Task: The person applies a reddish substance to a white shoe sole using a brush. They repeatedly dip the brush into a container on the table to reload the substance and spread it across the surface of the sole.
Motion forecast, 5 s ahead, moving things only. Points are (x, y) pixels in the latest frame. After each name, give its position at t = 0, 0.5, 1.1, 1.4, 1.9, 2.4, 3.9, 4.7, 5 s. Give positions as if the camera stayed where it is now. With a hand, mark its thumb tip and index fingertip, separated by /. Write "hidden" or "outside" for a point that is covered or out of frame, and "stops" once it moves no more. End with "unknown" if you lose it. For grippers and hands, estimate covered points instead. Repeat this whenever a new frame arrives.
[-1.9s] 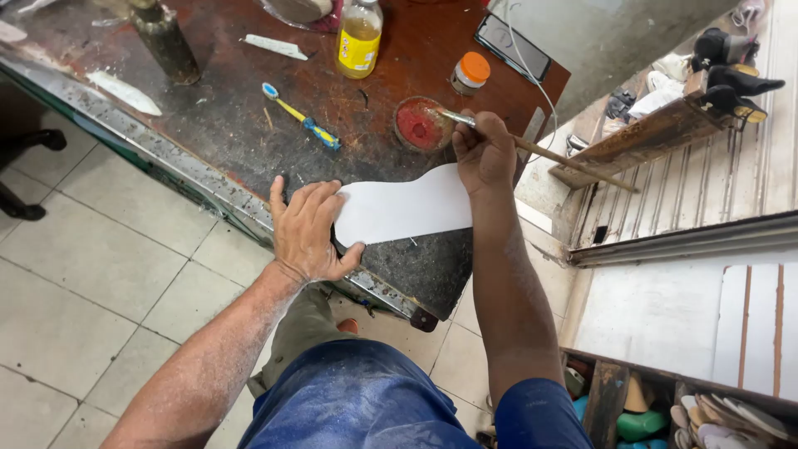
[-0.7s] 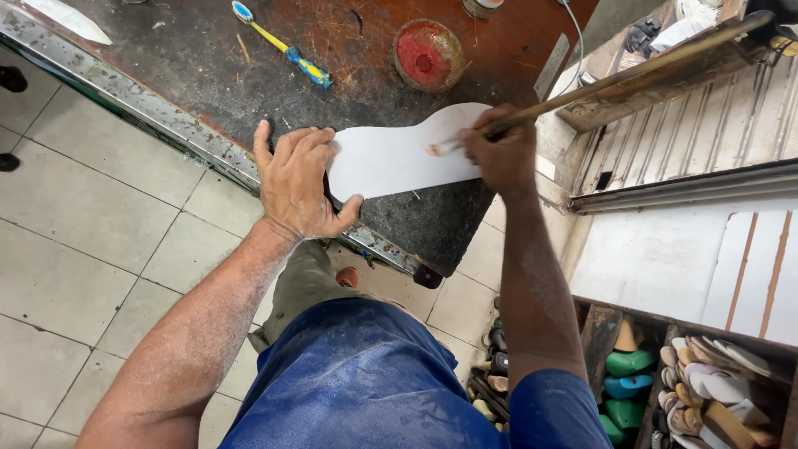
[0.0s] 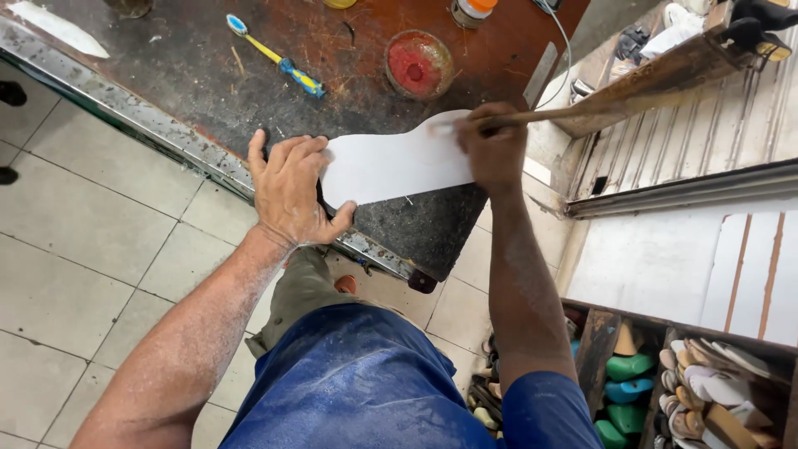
long wooden-handled paintbrush: (592, 109) (608, 109) (630, 180) (615, 181) (537, 237) (566, 242) (606, 103) (602, 23) (551, 1)
white shoe sole: (405, 162) (414, 159) (418, 158) (415, 154) (412, 158) (411, 160) (373, 140) (420, 143) (412, 138)
left hand: (359, 204)/(327, 165) (359, 202)/(327, 166) (362, 203)/(327, 169) (360, 203)/(326, 167) (359, 203)/(327, 168) (358, 203)/(326, 170) (327, 189)/(307, 154) (380, 201)/(345, 141) (371, 199)/(335, 148)
right hand: (456, 121)/(465, 122) (489, 153)/(499, 149) (500, 167)/(515, 170) (471, 169)/(483, 173) (422, 181)/(427, 191) (483, 186)/(488, 196) (485, 105)/(495, 106) (460, 57)/(464, 48) (437, 57)/(439, 44)

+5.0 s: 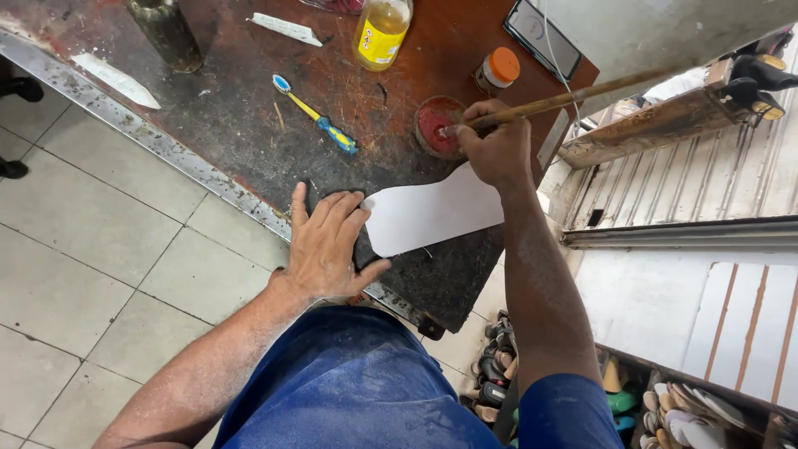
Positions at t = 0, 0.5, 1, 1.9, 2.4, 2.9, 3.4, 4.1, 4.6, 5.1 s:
long wooden-handled paintbrush: (574, 96) (545, 175) (577, 172) (602, 207) (575, 168) (574, 246) (619, 287) (596, 196) (604, 178) (578, 180)
left hand: (396, 260)/(368, 212) (383, 255)/(362, 221) stops
right hand: (464, 127)/(468, 117) (507, 131)/(512, 155) (521, 159)/(528, 162) (482, 182)/(494, 186) (465, 210)/(473, 207) (437, 231)/(449, 234) (501, 226)/(511, 234) (471, 176)/(482, 182) (475, 171)/(484, 176) (455, 199)/(467, 197)

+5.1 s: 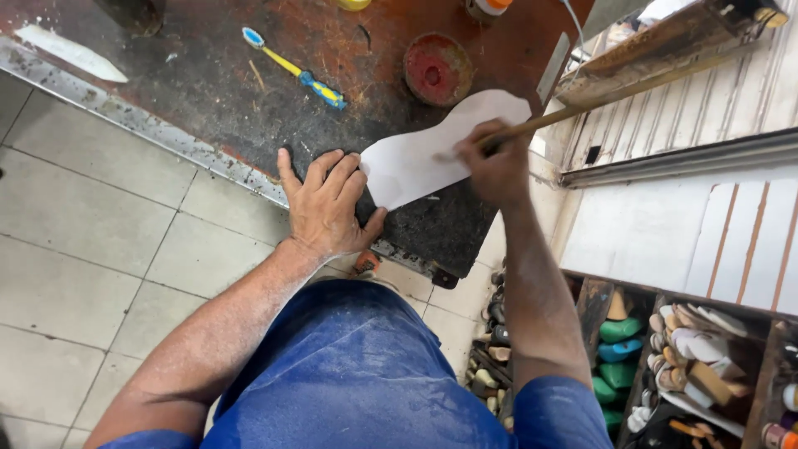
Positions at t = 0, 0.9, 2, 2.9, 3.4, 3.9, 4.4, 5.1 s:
long wooden-handled paintbrush: (586, 105) (579, 222) (592, 41) (558, 151) (532, 132) (556, 114) (550, 128) (516, 68)
left hand: (387, 204)/(363, 182) (387, 200)/(365, 180) (380, 217)/(358, 180) (384, 203)/(362, 173) (383, 199)/(361, 170) (382, 200)/(357, 168) stops
right hand: (456, 143)/(469, 139) (472, 181)/(478, 189) (474, 59)/(486, 52) (421, 145)/(436, 140) (385, 153)/(405, 149) (411, 130)/(427, 131) (409, 131)/(424, 133) (383, 155)/(398, 148)

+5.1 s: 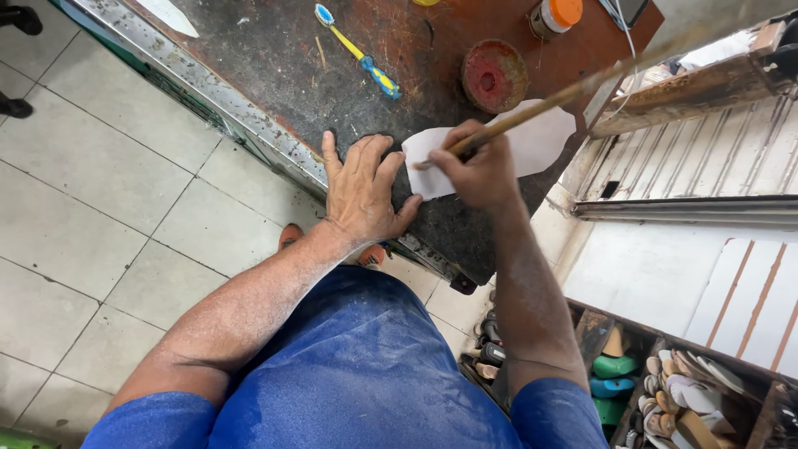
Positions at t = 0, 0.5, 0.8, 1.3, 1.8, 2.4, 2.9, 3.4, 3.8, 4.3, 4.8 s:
long wooden-handled paintbrush: (580, 87) (602, 133) (622, 178) (566, 97) (602, 116) (617, 153) (638, 108) (647, 51) (634, 110) (570, 96) (552, 78)
white shoe sole: (489, 147) (477, 153) (484, 151) (498, 144) (473, 155) (482, 144) (495, 151) (498, 153) (494, 170) (482, 168) (484, 171)
left hand: (417, 195)/(403, 156) (419, 193)/(405, 153) (420, 194)/(407, 149) (419, 195)/(404, 150) (415, 196)/(403, 153) (420, 195)/(407, 148) (432, 209)/(417, 135) (438, 201)/(435, 114) (413, 213)/(424, 123) (378, 200)/(385, 140) (376, 194)/(384, 142)
right hand: (428, 150)/(445, 146) (456, 137)/(465, 136) (498, 134)/(507, 139) (419, 143)/(436, 141) (453, 128)/(462, 128) (492, 117)/(504, 121) (529, 98)/(541, 86) (519, 78)/(526, 67) (553, 74)/(565, 92) (438, 168)/(444, 159) (419, 172)/(429, 165)

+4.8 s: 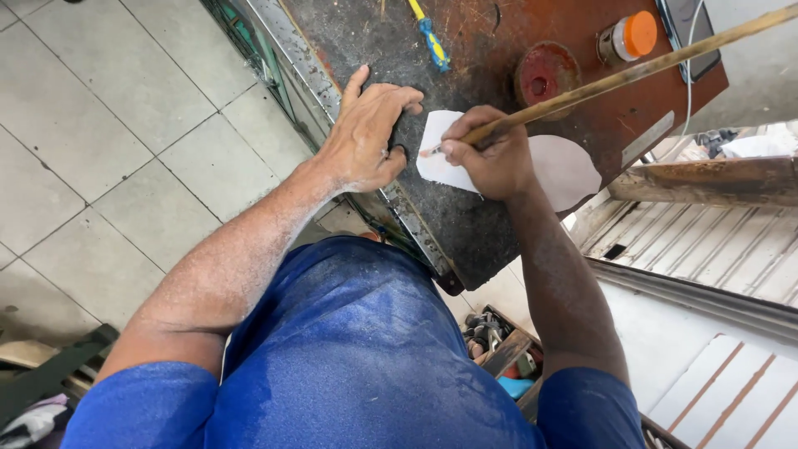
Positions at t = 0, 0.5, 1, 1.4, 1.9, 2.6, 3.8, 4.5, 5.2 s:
long wooden-handled paintbrush: (611, 82) (641, 115) (638, 152) (578, 97) (626, 128) (642, 286) (595, 214) (612, 295) (629, 262)
white shoe sole: (509, 162) (504, 165) (511, 160) (507, 155) (503, 152) (501, 150) (492, 138) (499, 137) (504, 132)
left hand: (392, 152)/(418, 99) (410, 165)/(432, 102) (410, 165)/(430, 105) (397, 160)/(419, 99) (403, 164)/(425, 95) (412, 165)/(441, 101) (400, 156)/(429, 85) (409, 151)/(432, 94) (411, 149)/(431, 94)
right hand: (443, 144)/(455, 138) (495, 182)/(502, 182) (485, 172)/(497, 168) (439, 159)/(448, 157) (458, 173)/(473, 171) (518, 184)/(528, 195) (447, 172)/(461, 175) (489, 191)/(494, 197) (518, 169)/(529, 176)

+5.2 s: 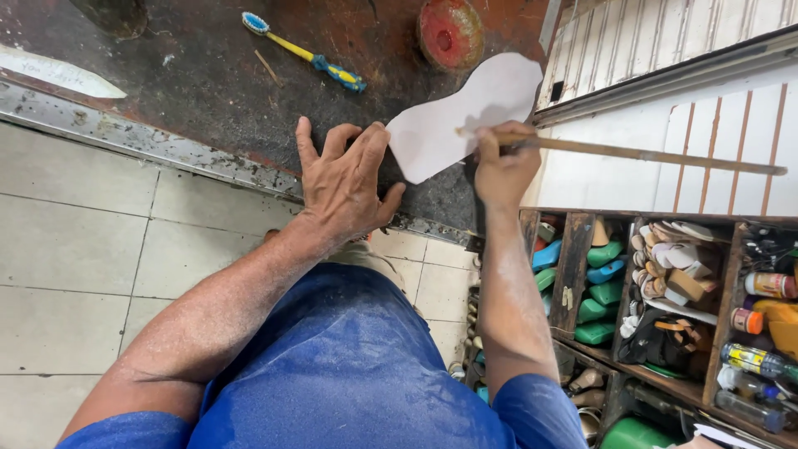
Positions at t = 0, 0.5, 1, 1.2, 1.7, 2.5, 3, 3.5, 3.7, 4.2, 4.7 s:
long wooden-handled paintbrush: (621, 151) (631, 113) outside (629, 9) (657, 84) (648, 94) (645, 143) (646, 42) (629, 62) (576, 75) (599, 82)
white shoe sole: (464, 118) (462, 121) (480, 122) (480, 122) (496, 120) (483, 116) (480, 116) (476, 122) (477, 119) (487, 113) (474, 116)
left hand: (397, 181)/(387, 132) (404, 182)/(387, 129) (415, 198)/(394, 134) (424, 194)/(398, 129) (433, 187)/(422, 114) (421, 179)/(411, 117) (420, 176)/(411, 121) (419, 178)/(412, 125) (420, 179)/(412, 123) stops
right hand: (483, 127)/(498, 128) (500, 72)/(503, 73) (486, 25)/(493, 22) (508, 22)/(525, 10) (558, 76)/(570, 63) (518, 103)/(522, 108) (497, 132)/(508, 134) (501, 61)/(513, 62) (477, 91)/(488, 90) (422, 101)/(434, 101) (449, 112)/(458, 116)

